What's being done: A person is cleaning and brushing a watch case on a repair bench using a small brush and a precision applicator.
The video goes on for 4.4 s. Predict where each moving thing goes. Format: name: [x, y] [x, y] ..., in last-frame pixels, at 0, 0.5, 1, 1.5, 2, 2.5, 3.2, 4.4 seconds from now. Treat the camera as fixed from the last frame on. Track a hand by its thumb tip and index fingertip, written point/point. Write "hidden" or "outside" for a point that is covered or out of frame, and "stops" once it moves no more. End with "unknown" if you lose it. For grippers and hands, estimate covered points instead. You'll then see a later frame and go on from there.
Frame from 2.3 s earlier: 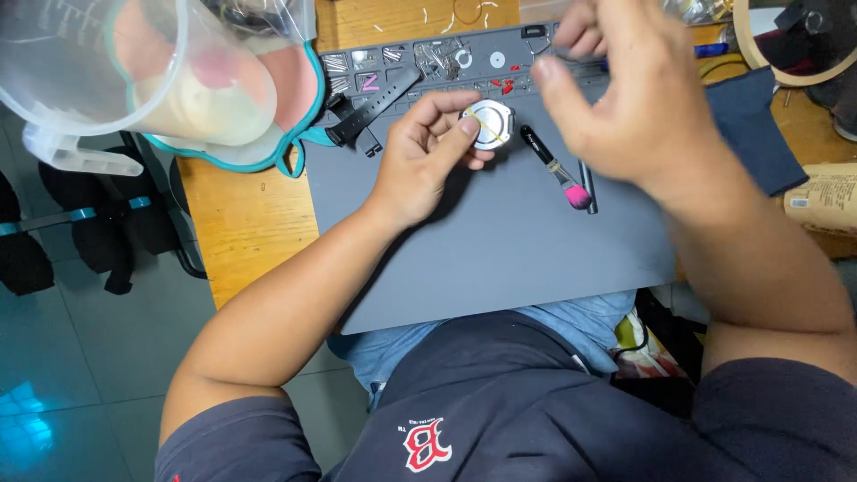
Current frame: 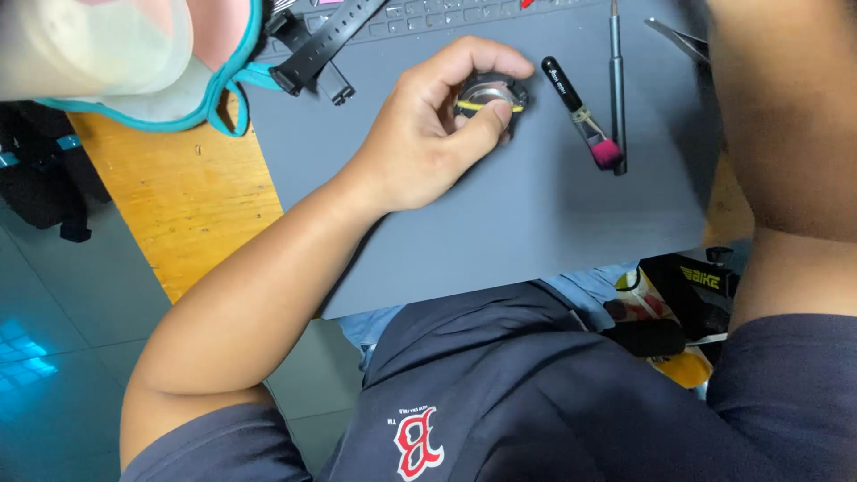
round black and silver watch case: [490, 103] [494, 105] [498, 109] [532, 118] [532, 118] [534, 122] [527, 131] [513, 81]
yellow rubber band: hidden hidden hidden hidden hidden hidden [544, 127] [513, 84]
left hand: [502, 108]/[524, 80] [503, 115]/[526, 79] [503, 113]/[524, 71] [534, 134]/[533, 98] [537, 132]/[536, 95] [541, 134]/[542, 108] [530, 140]/[565, 108] [501, 92]/[499, 41]

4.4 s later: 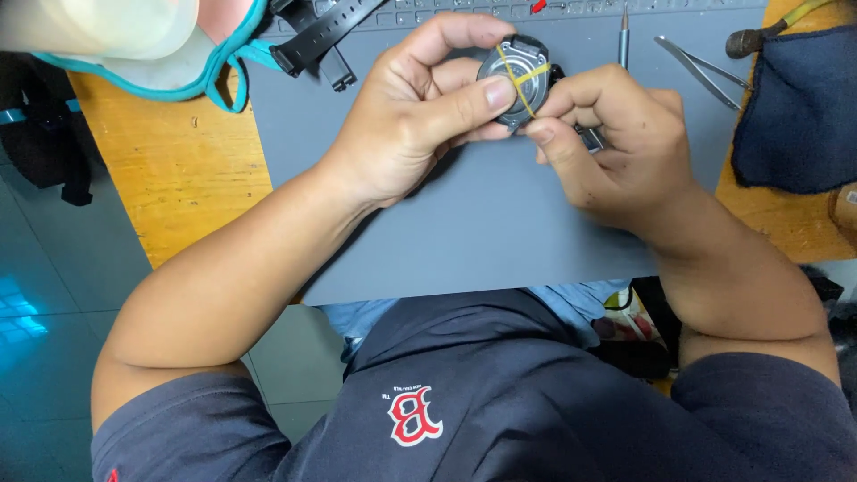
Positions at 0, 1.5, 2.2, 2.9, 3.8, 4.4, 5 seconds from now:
round black and silver watch case: [517, 80] [490, 47] [494, 61] [490, 55] [534, 171] [499, 76] [489, 69]
yellow rubber band: [517, 84] [491, 67] [503, 103] [493, 104] [562, 138] [483, 125] [483, 104]
left hand: [503, 91]/[506, 39] [477, 46]/[477, 12] [481, 58]/[490, 31] [476, 57]/[485, 26] [529, 164]/[552, 134] [490, 68]/[497, 42] [471, 56]/[499, 24]
right hand: [536, 118]/[545, 117] [514, 131]/[493, 118] [514, 140]/[506, 177] [496, 150]/[533, 178] [585, 78]/[598, 137] [510, 185]/[487, 124] [537, 124]/[525, 84]

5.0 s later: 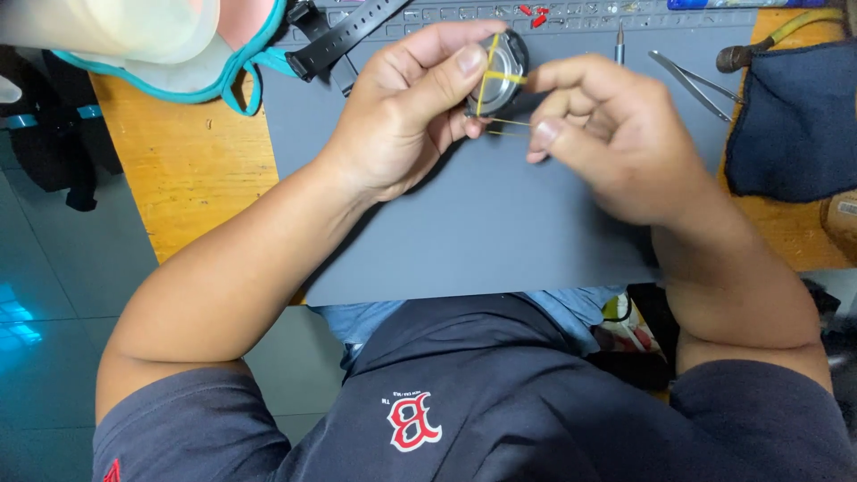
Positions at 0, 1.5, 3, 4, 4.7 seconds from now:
round black and silver watch case: [494, 74] [494, 60] [494, 74] [479, 56] [487, 60]
yellow rubber band: [489, 107] [488, 75] [478, 103] [468, 94] [523, 102]
left hand: [478, 60]/[504, 32] [480, 51]/[485, 19] [477, 54]/[499, 30] [462, 35]/[489, 15] [461, 43]/[493, 6]
right hand: [540, 126]/[528, 89] [474, 189]/[485, 145] [457, 219]/[433, 188] [463, 230]/[446, 163] [757, 116]/outside

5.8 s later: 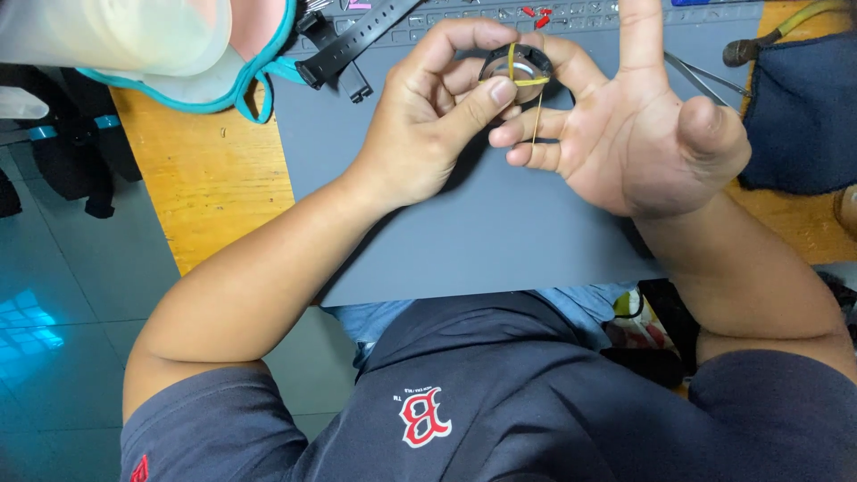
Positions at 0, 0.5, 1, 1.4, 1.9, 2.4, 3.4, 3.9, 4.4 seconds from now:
round black and silver watch case: [517, 74] [532, 74] [527, 82] [533, 101] [534, 101] [537, 112] [533, 112] [551, 94] [570, 75]
yellow rubber band: [536, 107] [553, 92] [550, 81] [563, 94] [549, 89] [542, 115] [538, 115] [554, 98] [571, 79]
left hand: [508, 90]/[507, 40] [515, 89]/[523, 73] [516, 90]/[535, 61] [522, 107]/[543, 83] [512, 111]/[544, 86] [525, 119]/[550, 95] [535, 131]/[536, 70] unknown
right hand: [696, 113]/outside [775, 38]/outside [726, 52]/[645, 17] [671, 52]/[621, 99] [635, 70]/[583, 75] [601, 62]/[608, 49] [546, 122]/[542, 89] unknown

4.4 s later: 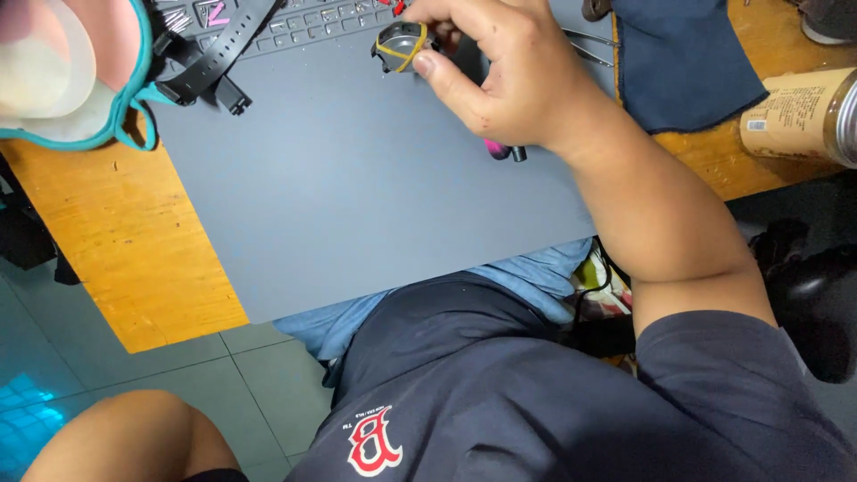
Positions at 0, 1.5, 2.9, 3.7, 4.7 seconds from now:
round black and silver watch case: [403, 47] [384, 65] [367, 88] [348, 81] [349, 93]
yellow rubber band: [406, 51] [385, 70] [370, 91] [353, 82] [349, 98]
black-handled brush with pink bristles: [487, 100] [487, 100] [487, 100] [450, 61] [481, 112]
left hand: [177, 134]/[158, 129] [127, 121]/[86, 100] [376, 105]/[367, 72] [360, 94]/[353, 60] [371, 102]/[364, 76]
right hand: [424, 56]/[411, 22] [405, 75]/[394, 51] [517, 2]/[563, 38] [431, 62]/[420, 53] [394, 96]/[422, 108]

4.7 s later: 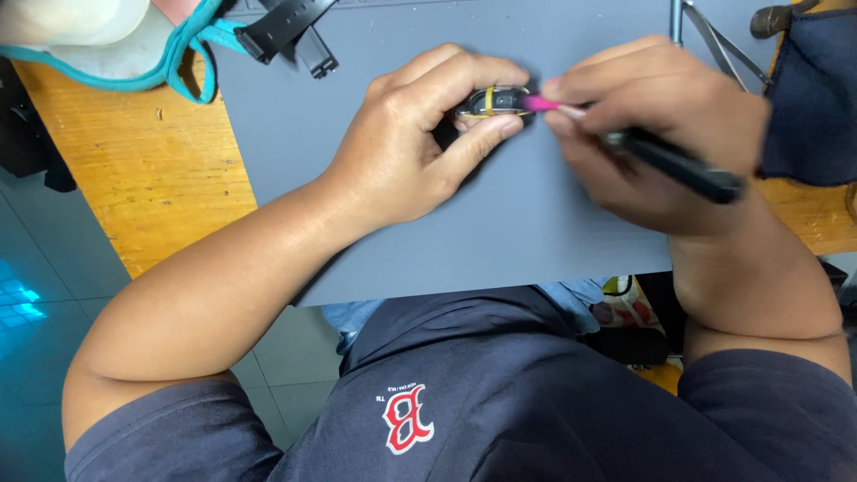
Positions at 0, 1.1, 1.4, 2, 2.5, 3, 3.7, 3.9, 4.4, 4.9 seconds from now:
black-handled brush with pink bristles: [632, 145] [646, 150] [607, 144] [642, 114] [627, 167] [650, 144] [627, 149] [631, 146] [628, 145] [637, 138]
right hand: [548, 114]/[582, 138] [558, 121]/[575, 133] [543, 111]/[548, 114] [577, 71]/[594, 79] [575, 113]/[567, 138] [588, 84]/[586, 101] [548, 111]/[569, 132] [550, 108]/[572, 124] [542, 109]/[571, 125] [543, 94]/[577, 113]

